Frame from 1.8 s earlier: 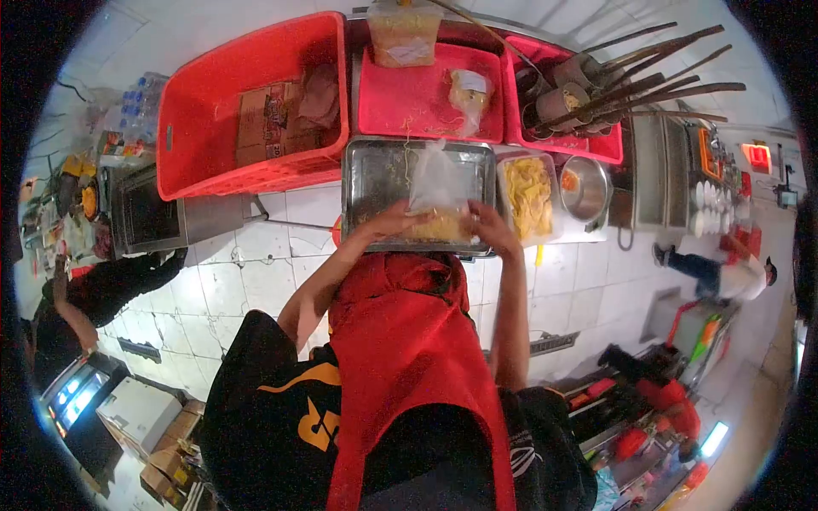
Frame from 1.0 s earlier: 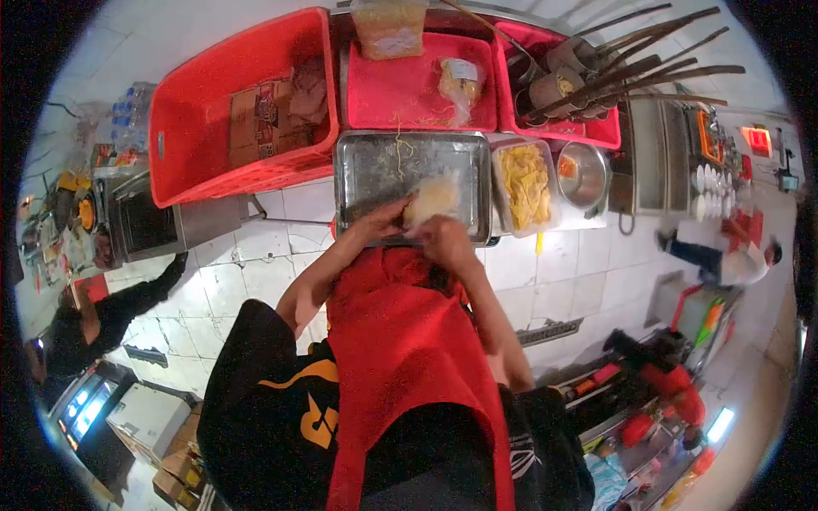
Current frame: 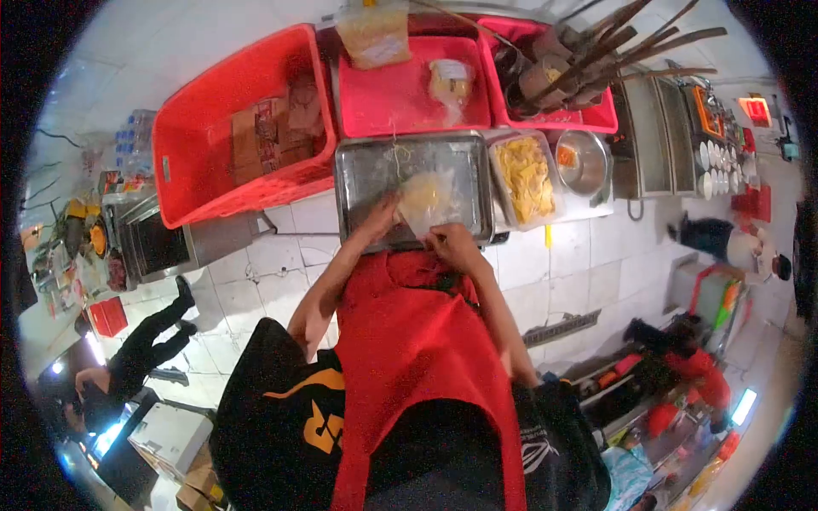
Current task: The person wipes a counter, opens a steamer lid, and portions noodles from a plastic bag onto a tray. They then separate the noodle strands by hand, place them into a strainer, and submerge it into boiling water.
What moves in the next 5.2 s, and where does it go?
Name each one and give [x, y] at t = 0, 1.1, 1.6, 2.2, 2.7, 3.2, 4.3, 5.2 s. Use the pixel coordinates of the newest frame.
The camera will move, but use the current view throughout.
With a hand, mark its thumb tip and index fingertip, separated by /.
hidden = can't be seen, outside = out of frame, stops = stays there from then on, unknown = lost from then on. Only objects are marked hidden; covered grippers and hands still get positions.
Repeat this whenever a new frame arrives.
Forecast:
clear plastic bag of noodles: [423, 201] [404, 206] [400, 204] [390, 201] [391, 201] [396, 216] stops
clump of yellow noodles: hidden hidden hidden hidden hidden [420, 204] [426, 197] [438, 202]
left hand: [403, 202]/[411, 193] [392, 186]/[398, 187] [386, 199]/[385, 188] [373, 188]/[378, 183] [370, 186]/[387, 178] [390, 194]/[394, 196] [392, 228]/[394, 216] [429, 195]/[440, 175]
right hand: [427, 238]/[433, 240] [408, 221]/[411, 225] [423, 195]/[426, 189] [433, 196]/[426, 189] [436, 203]/[430, 195] [431, 212]/[432, 206] [430, 200]/[428, 183] [457, 205]/[456, 192]

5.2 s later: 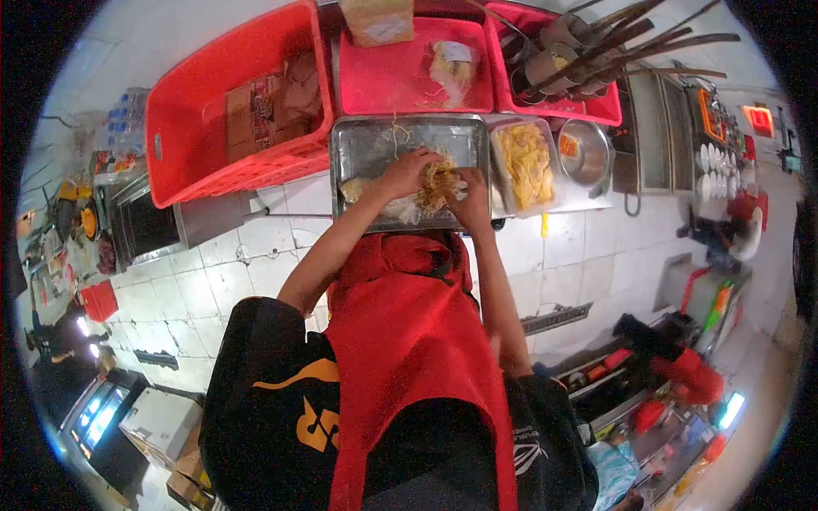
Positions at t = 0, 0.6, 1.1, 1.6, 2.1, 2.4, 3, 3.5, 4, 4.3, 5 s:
left hand: [427, 177]/[440, 157] [434, 180]/[440, 169] [396, 114]/[397, 98] [426, 147]/[427, 144] [458, 105]/[467, 98] [455, 105]/[462, 97] [433, 171]/[444, 162] [430, 186]/[441, 168] [434, 181]/[440, 169] [426, 187]/[435, 172] [419, 188]/[428, 166]
right hand: [456, 188]/[456, 174] [448, 189]/[456, 175] [449, 191]/[471, 166] [443, 193]/[451, 180] [443, 197]/[450, 182] [451, 199]/[462, 184] [450, 192]/[453, 178] [454, 195]/[461, 180] [449, 197]/[459, 190] [447, 199]/[452, 192] [446, 192]/[455, 178]

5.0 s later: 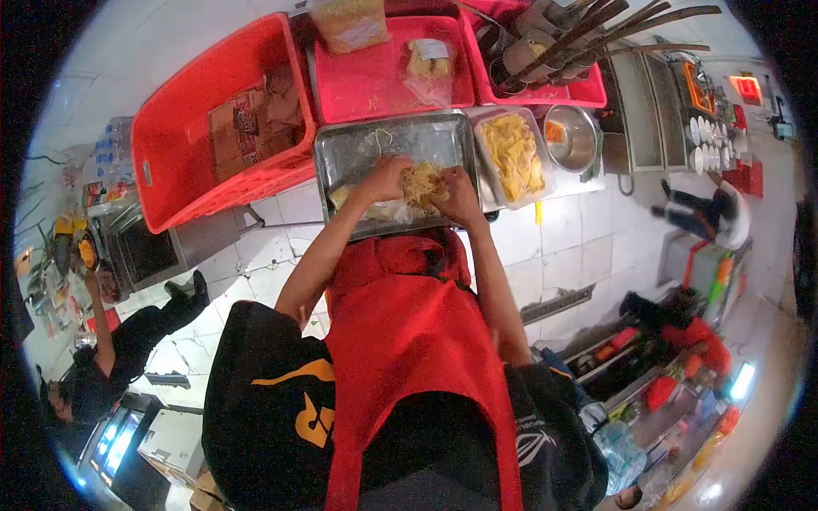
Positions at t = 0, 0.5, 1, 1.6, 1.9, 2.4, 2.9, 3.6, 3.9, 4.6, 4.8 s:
clump of yellow noodles: [423, 184] [425, 187] [428, 190] [436, 179] [438, 180] [430, 180] [430, 178] [466, 187] [534, 165] hidden hidden
left hand: [407, 189]/[414, 167] [415, 188]/[420, 174] [413, 190]/[420, 169] [414, 186]/[418, 152] [414, 186]/[422, 150] [419, 181]/[422, 154] [415, 179]/[418, 152] [436, 166]/[438, 152] [451, 154]/[454, 145] [400, 203]/[397, 197] [391, 214]/[384, 205]
right hand: [433, 192]/[442, 177] [437, 198]/[438, 184] [433, 207]/[439, 187] [440, 189]/[449, 172] [440, 192]/[442, 172] [433, 188]/[444, 172] [445, 190]/[448, 179] [453, 193]/[457, 181] [530, 162]/[532, 148] [602, 43]/[603, 32] [597, 83]/[594, 75]

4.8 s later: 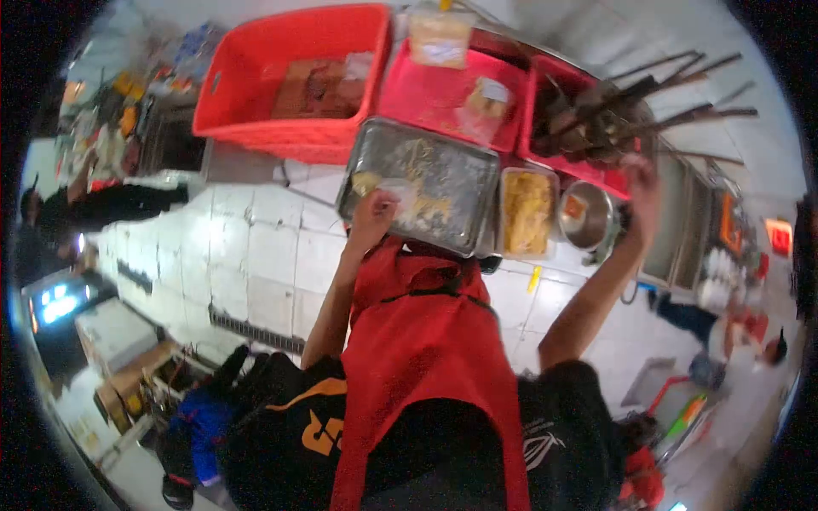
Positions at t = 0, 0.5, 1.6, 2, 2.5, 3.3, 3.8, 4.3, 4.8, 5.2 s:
clear plastic bag of noodles: [389, 190] [393, 198] [408, 185] [411, 188] [399, 183] [406, 171] [418, 163] [418, 158] [399, 168] [399, 168]
clump of yellow noodles: hidden hidden [460, 194] [473, 199] [459, 201] [446, 189] [440, 188] [446, 184] [450, 194] [450, 192]
left hand: [395, 209]/[393, 199] [387, 204]/[389, 178] [397, 186]/[406, 167] [391, 188]/[405, 166] [428, 195]/[437, 187] [423, 173]/[425, 173] [421, 165]/[425, 163] [425, 163]/[434, 148] [442, 189]/[452, 171] [446, 191]/[449, 179]
right hand: [622, 164]/[622, 157] [416, 208]/[412, 200] [458, 198]/[463, 197] [474, 201]/[476, 199] [460, 202]/[467, 198] [451, 194]/[457, 186] [443, 184]/[447, 174] [447, 181]/[454, 167] [456, 194]/[459, 186] [452, 193]/[458, 184]

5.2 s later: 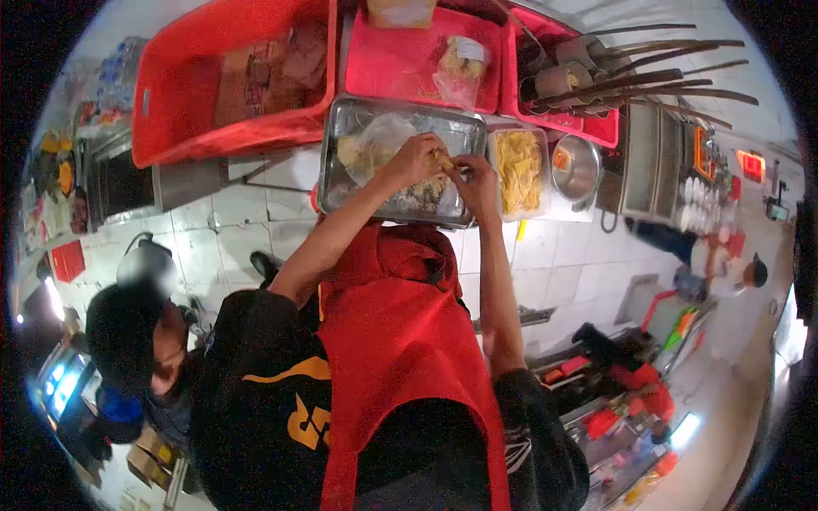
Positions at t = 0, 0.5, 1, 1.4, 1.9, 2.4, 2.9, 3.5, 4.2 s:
left hand: [442, 168]/[443, 154] [446, 183]/[448, 167] [414, 280]/[410, 274] [405, 335]/[404, 330] [396, 379]/[399, 378] [394, 321]/[395, 319] [411, 288]/[411, 281] [437, 187]/[429, 172] [425, 162]/[427, 158]
right hand: [451, 171]/[456, 160] [464, 186]/[466, 178] [469, 280]/[466, 278] [499, 308]/[496, 307] [495, 321]/[494, 319] [494, 317]/[493, 314] [476, 248]/[472, 242] [445, 186]/[438, 173] [447, 175]/[454, 165]

